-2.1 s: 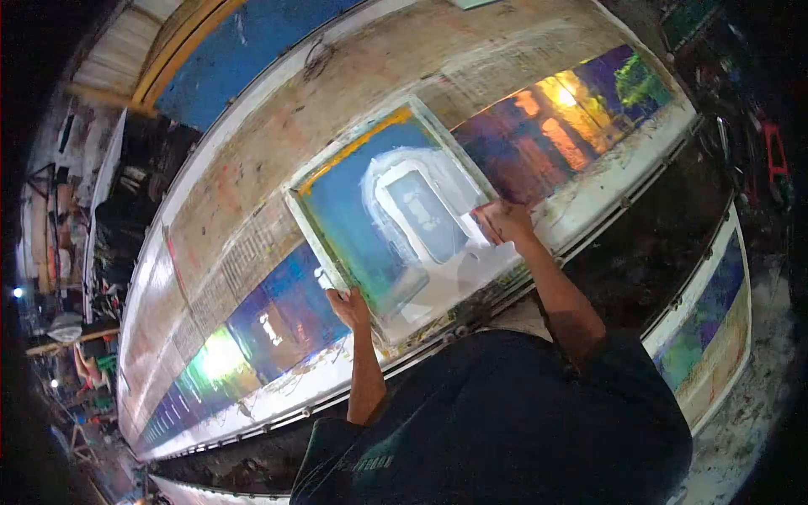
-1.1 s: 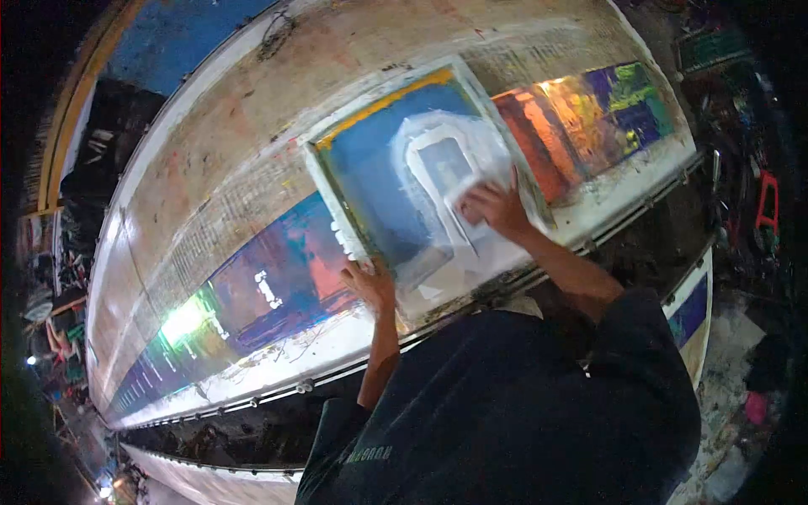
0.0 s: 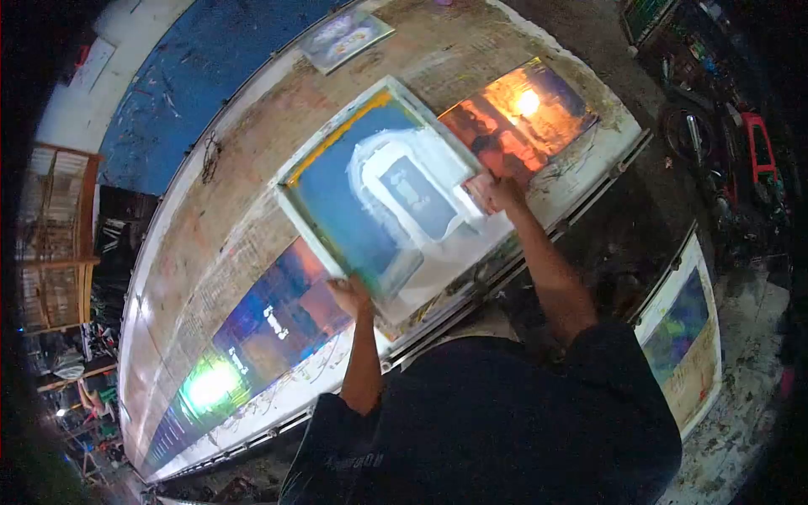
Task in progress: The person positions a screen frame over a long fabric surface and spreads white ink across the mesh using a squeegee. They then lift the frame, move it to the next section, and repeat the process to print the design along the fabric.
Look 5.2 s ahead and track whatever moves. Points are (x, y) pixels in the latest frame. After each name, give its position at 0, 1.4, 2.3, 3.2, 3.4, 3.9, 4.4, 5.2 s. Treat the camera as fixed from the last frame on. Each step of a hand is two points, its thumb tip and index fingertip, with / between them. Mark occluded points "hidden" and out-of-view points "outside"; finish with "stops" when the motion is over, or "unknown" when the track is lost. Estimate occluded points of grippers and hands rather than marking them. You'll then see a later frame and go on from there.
screen printing frame with blue mesh: (389, 205) (415, 182) (476, 133) (504, 108) (542, 86) (545, 85) (537, 97) (561, 141)
small wooden squeegee: (480, 193) (502, 181) (533, 143) (571, 122) (599, 89) (610, 107) (577, 108) (574, 110)
left hand: (352, 273)/(338, 273) (369, 251)/(358, 254) (445, 202)/(432, 210) (476, 163)/(459, 165) (511, 133)/(497, 139) (521, 142)/(509, 144) (517, 147)/(506, 151) (589, 211)/(583, 227)
right hand: (475, 187)/(485, 187) (510, 180)/(509, 179) (532, 141)/(534, 143) (580, 118)/(574, 112) (602, 82)/(599, 81) (609, 99)/(604, 95) (577, 109)/(573, 103) (569, 99)/(565, 108)

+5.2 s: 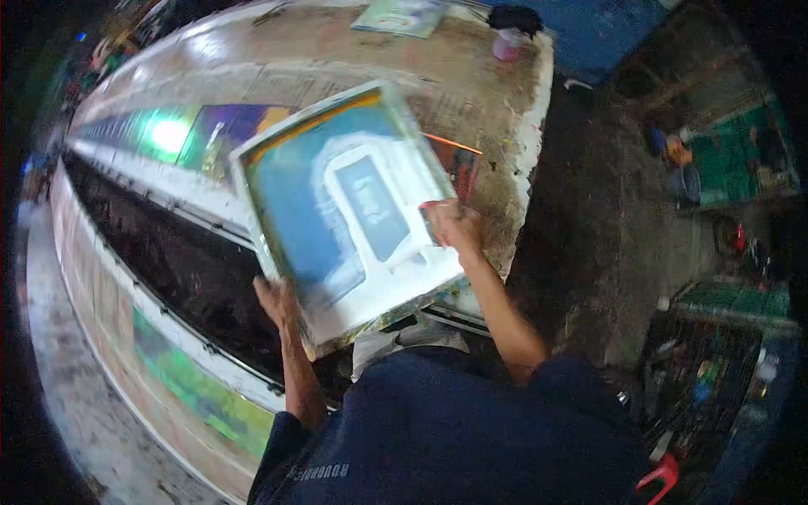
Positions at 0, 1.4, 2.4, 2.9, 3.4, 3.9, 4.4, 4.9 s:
screen printing frame with blue mesh: (353, 215) (356, 422) (349, 422) (349, 430) (359, 420) (360, 428) (359, 416) (357, 414)
small wooden squeegee: (437, 222) (313, 377) (337, 384) (350, 394) (343, 391) (334, 438) (334, 397) (307, 371)
left hand: (286, 274)/(274, 277) (416, 419)/(427, 425) (352, 384)/(347, 375) (355, 403)/(356, 391) (406, 429)/(420, 437) (409, 430)/(419, 436) (413, 424)/(421, 429) (411, 416)/(420, 422)
right hand: (440, 207)/(437, 213) (310, 374)/(306, 377) (343, 385)/(345, 376) (345, 382)/(341, 390) (346, 383)/(343, 391) (333, 435)/(333, 434) (332, 395)/(332, 398) (301, 369)/(301, 366)

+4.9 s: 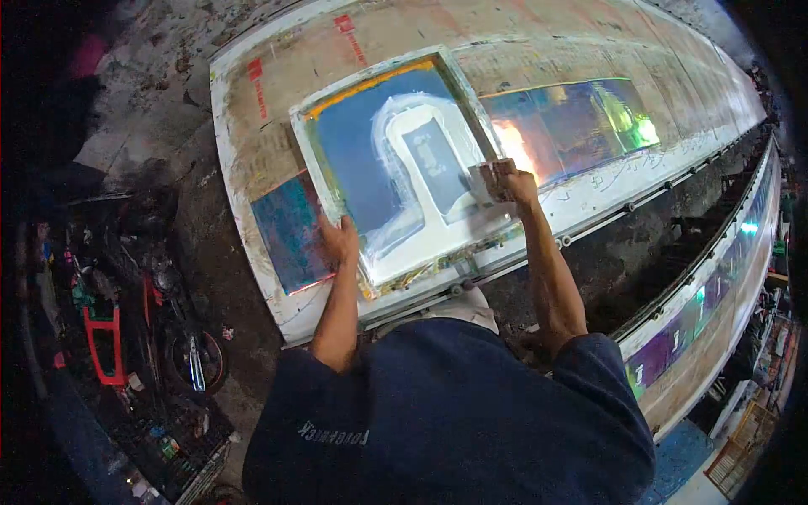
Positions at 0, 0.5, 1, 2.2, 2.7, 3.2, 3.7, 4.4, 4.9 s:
screen printing frame with blue mesh: (401, 170) (397, 158) (396, 159) (509, 117) (507, 118) (514, 124) (545, 93) (556, 66) (552, 70)
small wooden squeegee: (492, 182) (497, 172) (399, 122) (609, 138) (564, 73) (631, 160) (677, 177) stops
left hand: (342, 221)/(323, 218) (340, 223)/(318, 220) (338, 221)/(318, 219) (459, 172)/(437, 168) (457, 168)/(439, 171) (459, 169)/(443, 170) (471, 147)/(456, 152) (481, 123)/(472, 133) (476, 141)/(467, 157)
right hand: (502, 180)/(499, 178) (498, 195)/(499, 183) (438, 160)/(435, 158) (595, 149)/(588, 150) (541, 120)/(536, 117) (593, 201)/(583, 183) (628, 108)/(620, 116) (612, 107)/(602, 118) (606, 103)/(597, 114)

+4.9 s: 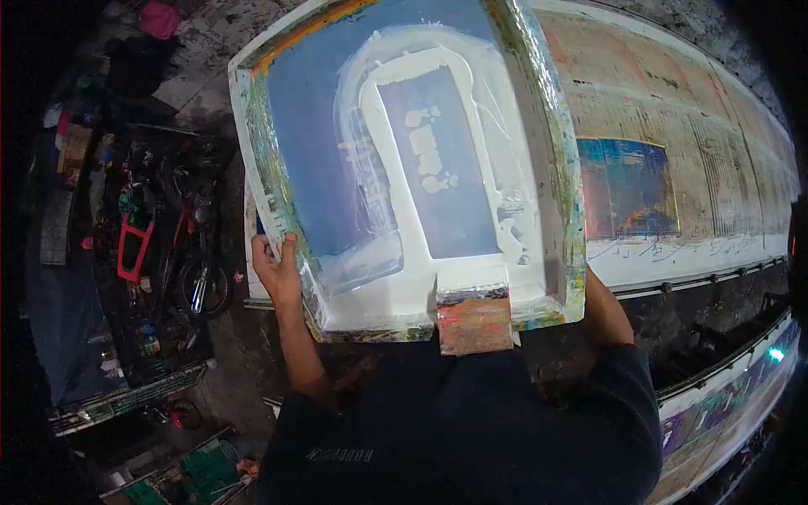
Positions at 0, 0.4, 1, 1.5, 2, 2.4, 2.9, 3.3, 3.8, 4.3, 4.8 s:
screen printing frame with blue mesh: (410, 164) (410, 170) (409, 186) (409, 193) (419, 200) (440, 202) (438, 197) (436, 196) (437, 199) (439, 204) (433, 194)
left hand: (290, 235)/(278, 245) (293, 236)/(280, 245) (294, 231)/(282, 235) (309, 231)/(300, 231) (309, 226)/(301, 231) (327, 213)/(316, 218) (322, 212)/(312, 214) (320, 214)/(311, 214) (319, 215)/(310, 216) (320, 217)/(311, 219) (333, 209)/(324, 209)
right hand: (519, 193)/(506, 205) (514, 190)/(500, 202) (511, 217)/(504, 224) (500, 241)/(504, 237) (526, 230)/(509, 242) (519, 252)/(506, 263) (517, 242)/(504, 253) (526, 246)/(514, 257) (527, 249)/(516, 261) (527, 253)/(517, 265) (532, 224)/(524, 238)

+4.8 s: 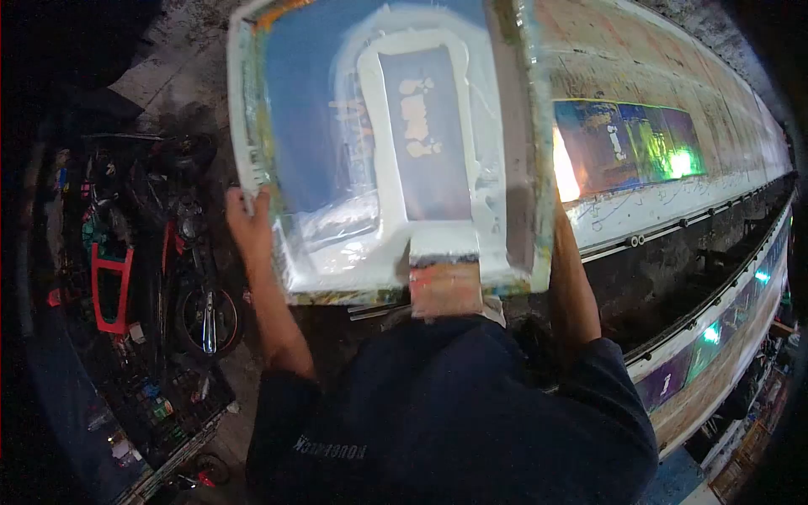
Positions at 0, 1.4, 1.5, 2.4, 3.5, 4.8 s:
screen printing frame with blue mesh: (391, 139) (418, 180) (419, 180) (413, 172) stops
small wooden squeegee: (446, 283) (446, 283) (446, 283) (453, 234) (506, 204) (404, 137)
left hand: (263, 189)/(254, 193) (351, 220)/(336, 222) (351, 219)/(335, 221) (338, 190)/(323, 190) (335, 190)/(317, 185) (351, 216)/(334, 219)
right hand: (523, 156)/(515, 176) (454, 201)/(454, 178) (456, 208)/(457, 186) (471, 261)/(462, 247) (507, 212)/(525, 191) (448, 176)/(445, 176)

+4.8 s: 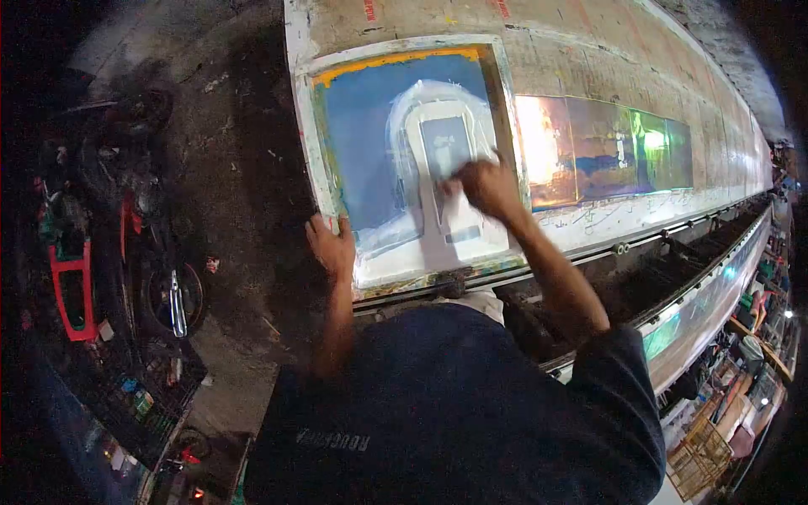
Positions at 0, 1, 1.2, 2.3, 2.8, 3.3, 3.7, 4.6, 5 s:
screen printing frame with blue mesh: (410, 164) (417, 165) (430, 162) (532, 156) (528, 147) (530, 152) (551, 154) (610, 146) (602, 143)
small wooden squeegee: (462, 186) (467, 227) (516, 227) (595, 206) (559, 103) (571, 159) (600, 210) (645, 200) (627, 126)
left hand: (342, 215)/(322, 217) (338, 219)/(325, 219) (347, 215)/(332, 214) (466, 193)/(447, 185) (467, 180)/(447, 171) (466, 180)/(448, 168) (481, 177)/(460, 166) (567, 168)/(554, 160) (567, 169)/(554, 164)
right hand: (460, 182)/(454, 180) (471, 231)/(461, 216) (521, 219)/(517, 211) (599, 201)/(599, 191) (557, 100)/(555, 103) (578, 159)/(569, 157) (600, 205)/(597, 202) (650, 193)/(646, 188) (625, 124)/(623, 124)

